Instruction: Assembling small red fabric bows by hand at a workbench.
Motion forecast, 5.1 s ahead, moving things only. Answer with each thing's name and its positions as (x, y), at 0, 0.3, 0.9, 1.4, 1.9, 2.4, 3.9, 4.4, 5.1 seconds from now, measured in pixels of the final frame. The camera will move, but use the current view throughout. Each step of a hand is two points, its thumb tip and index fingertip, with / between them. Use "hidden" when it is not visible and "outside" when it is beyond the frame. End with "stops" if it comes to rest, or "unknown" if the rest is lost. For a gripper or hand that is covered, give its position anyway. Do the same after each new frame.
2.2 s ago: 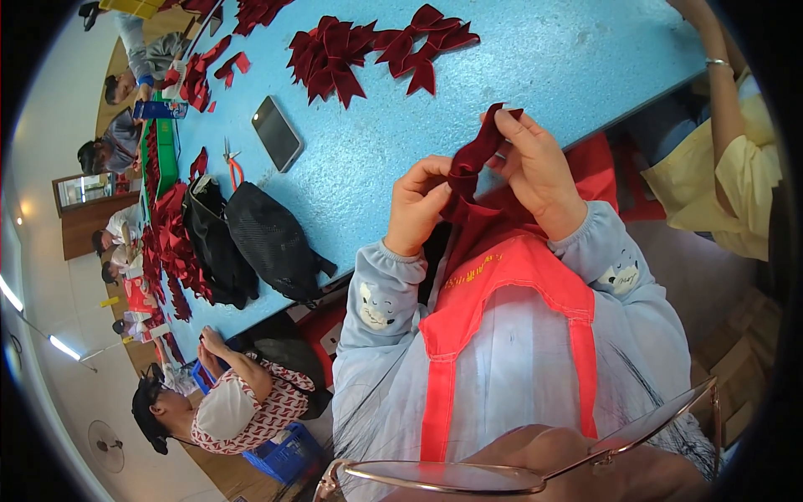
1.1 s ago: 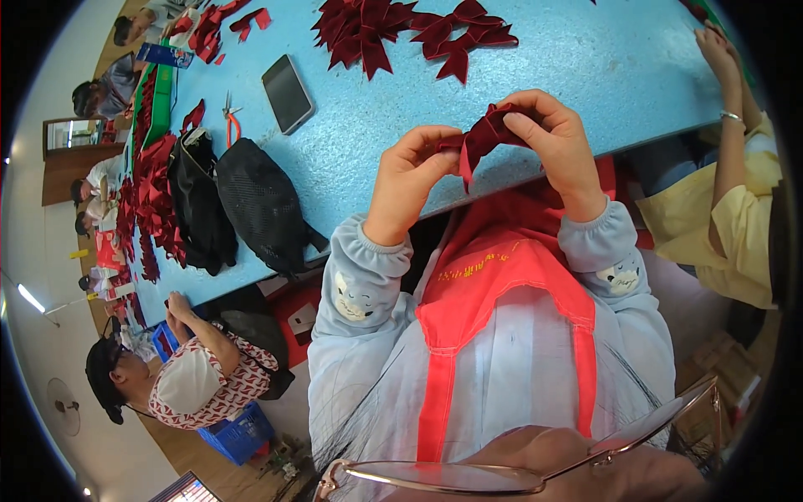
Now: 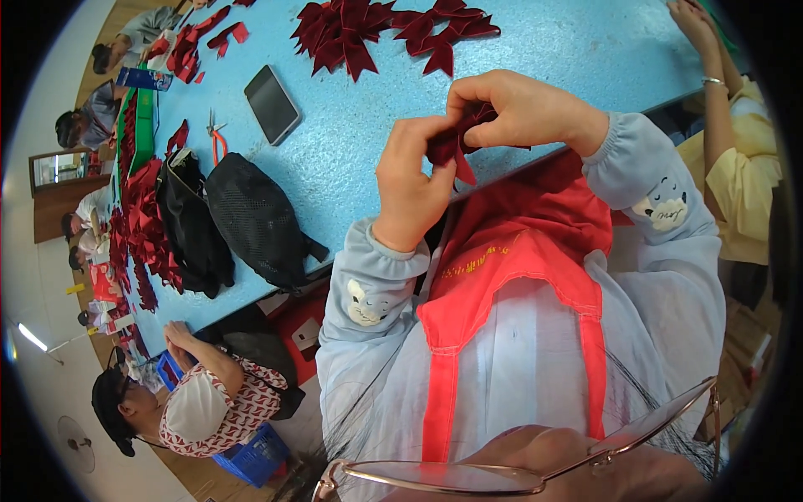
dark red velvet ribbon bow: (459, 134) (458, 130) (450, 124) (447, 136) (449, 134) (441, 115) (448, 135) (435, 131) (446, 131)
left hand: (445, 151)/(442, 120) (436, 149)/(439, 126) (430, 137)/(422, 112) (430, 151)/(429, 133) (416, 144)/(418, 133) (422, 147)/(418, 135) (449, 147)/(463, 147) (435, 133)/(458, 138) (452, 140)/(464, 158)
right hand: (478, 136)/(468, 125) (471, 132)/(464, 124) (469, 126)/(463, 116) (467, 143)/(458, 130) (471, 143)/(462, 128) (458, 116)/(455, 102) (467, 122)/(464, 116) (484, 115)/(471, 102) (500, 118)/(488, 92)

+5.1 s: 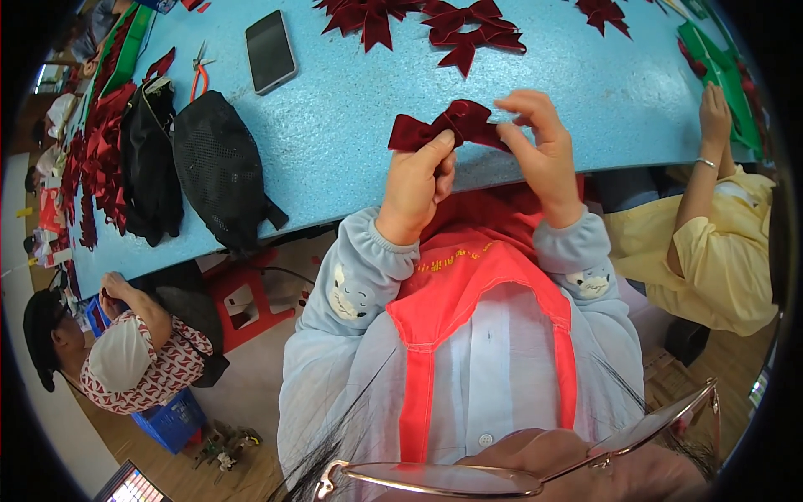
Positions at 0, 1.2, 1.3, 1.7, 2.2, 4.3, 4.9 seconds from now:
dark red velvet ribbon bow: (445, 127) (470, 139) (467, 139) (472, 139) (474, 143) (483, 148) (492, 132)
left hand: (449, 136)/(455, 157) (465, 140)/(449, 180) (463, 138)/(448, 178) (456, 129)/(458, 168) unknown
right hand: (502, 130)/(499, 102) (504, 113)/(491, 112) (504, 113)/(491, 112) (504, 110)/(495, 115) (501, 109)/(493, 115) (509, 127)/(502, 113) (518, 116)/(507, 108)

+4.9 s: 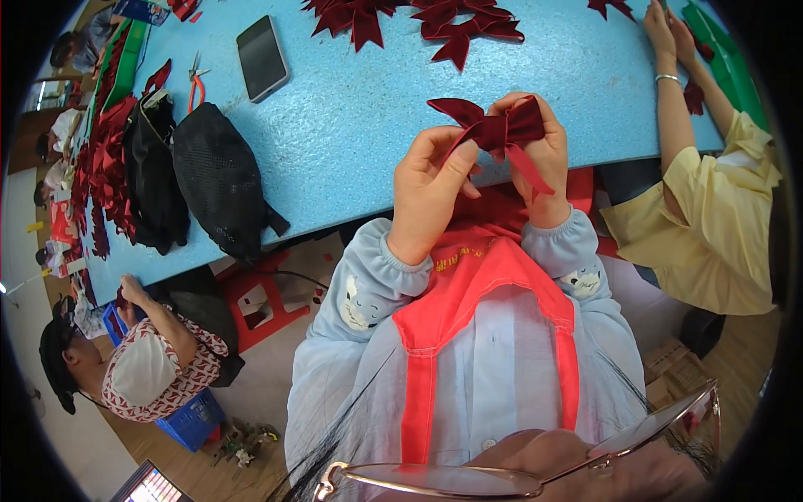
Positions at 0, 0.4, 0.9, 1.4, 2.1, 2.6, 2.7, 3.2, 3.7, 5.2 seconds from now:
dark red velvet ribbon bow: (491, 131) (494, 139) (485, 144) (470, 138) (471, 141) (482, 138) (480, 138) (474, 128) (468, 121) (460, 133)
left hand: (462, 142)/(467, 134) (462, 148)/(475, 154) (466, 150)/(463, 150) (452, 142)/(450, 145) (451, 141)/(440, 147) (467, 146)/(469, 152) (469, 149)/(479, 153) (464, 146)/(456, 133) (464, 139)/(459, 126) (444, 133)/(463, 127)
right hand: (518, 112)/(506, 104) (520, 117)/(513, 108) (511, 125)/(510, 114) (497, 120)/(499, 111) (518, 132)/(504, 108) (494, 124)/(484, 116) (495, 121)/(483, 116) (489, 132)/(478, 109) (480, 144)/(476, 103) (513, 142)/(504, 142)

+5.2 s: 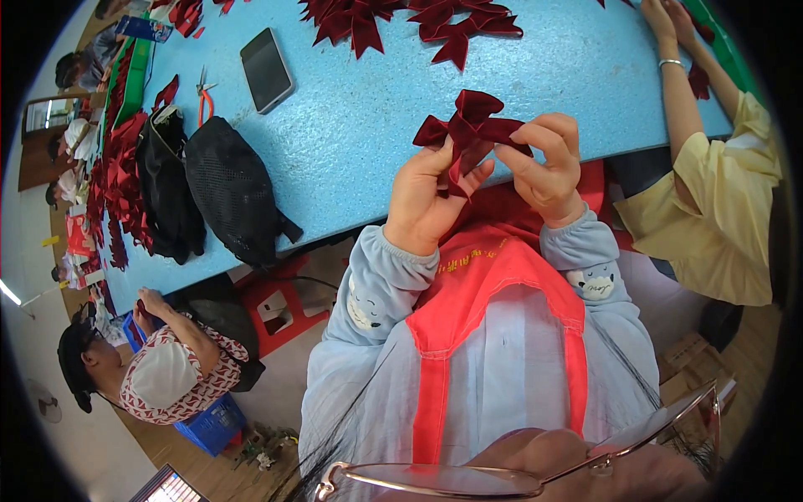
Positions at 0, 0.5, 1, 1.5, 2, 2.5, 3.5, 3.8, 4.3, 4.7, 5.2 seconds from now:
dark red velvet ribbon bow: (464, 134) (466, 136) (459, 131) (469, 138) (485, 135) (488, 144) (482, 126) (485, 132) (485, 129) (479, 131) (500, 157)
left hand: (449, 135)/(467, 128) (459, 135)/(473, 124) (453, 129)/(473, 129) (465, 145)/(475, 140) (492, 146)/(487, 129) (495, 147)/(497, 137) (470, 138)/(461, 118) (473, 143)/(460, 117) (479, 134)/(472, 121) (474, 137)/(472, 128) (496, 171)/(484, 150)
right hand: (518, 139)/(508, 141) (508, 135)/(502, 128) (519, 124)/(520, 104) (495, 148)/(487, 112) (517, 114)/(502, 123) (521, 107)/(507, 120) (495, 128)/(492, 112) (494, 134)/(491, 115) (509, 117)/(493, 106) (508, 125)/(495, 110) (514, 152)/(512, 132)

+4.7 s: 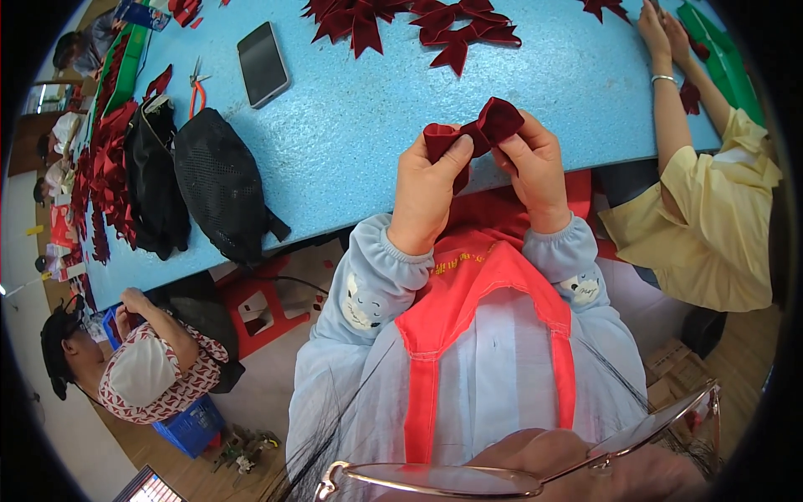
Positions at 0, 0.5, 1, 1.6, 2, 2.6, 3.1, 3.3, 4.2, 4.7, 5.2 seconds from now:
dark red velvet ribbon bow: (474, 136) (494, 162) (507, 213) (492, 198) (486, 194) (494, 198) (489, 201) (488, 199) (487, 208) (487, 213) (489, 204)
left hand: (469, 140)/(467, 132) (489, 175)/(479, 154) (494, 220)/(493, 202) (476, 215)/(490, 206) (472, 206)/(482, 195) (484, 214)/(487, 206) (487, 211)/(492, 200) (489, 214)/(492, 207) (484, 213)/(488, 202) (481, 225)/(484, 220) (498, 219)/(484, 209)
right hand: (503, 131)/(490, 115) (508, 157)/(508, 137) (531, 195)/(537, 194) (529, 205)/(529, 191) (521, 190)/(517, 182) (520, 179)/(515, 173) (513, 182)/(507, 176) (511, 182)/(507, 175) (513, 188)/(510, 179) (527, 179)/(521, 162) (515, 194)/(504, 167)

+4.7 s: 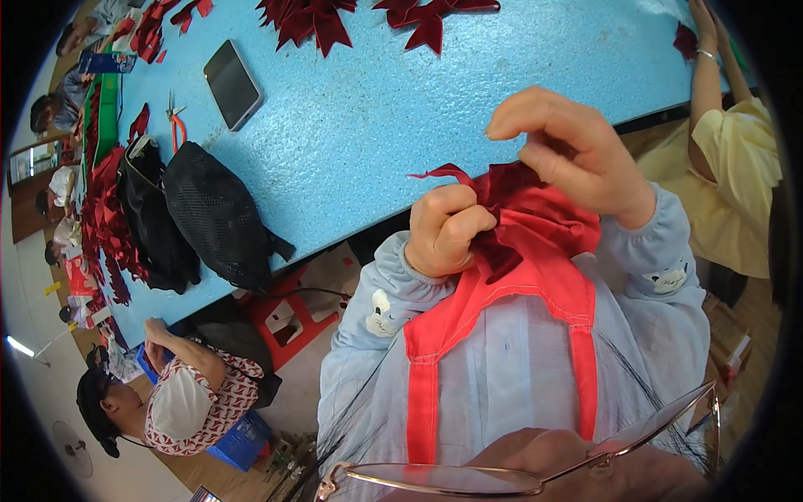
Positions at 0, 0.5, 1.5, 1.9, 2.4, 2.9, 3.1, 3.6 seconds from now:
dark red velvet ribbon bow: (494, 203) (494, 194) (496, 201) (493, 196) (489, 195) (485, 191) (486, 193) (485, 175)
left hand: (490, 216)/(491, 213) (508, 206)/(490, 202) (508, 205)/(489, 201) (509, 203)/(484, 191) (505, 200)/(488, 175) (504, 197)/(493, 172) (505, 200)/(495, 175) (498, 193)/(489, 166)
right hand: (533, 161)/(523, 144) (522, 178)/(505, 152) (524, 170)/(513, 164) (526, 161)/(514, 155) (531, 167)/(523, 162) (522, 176)/(515, 168) (518, 178)/(512, 171) (511, 151)/(504, 153)

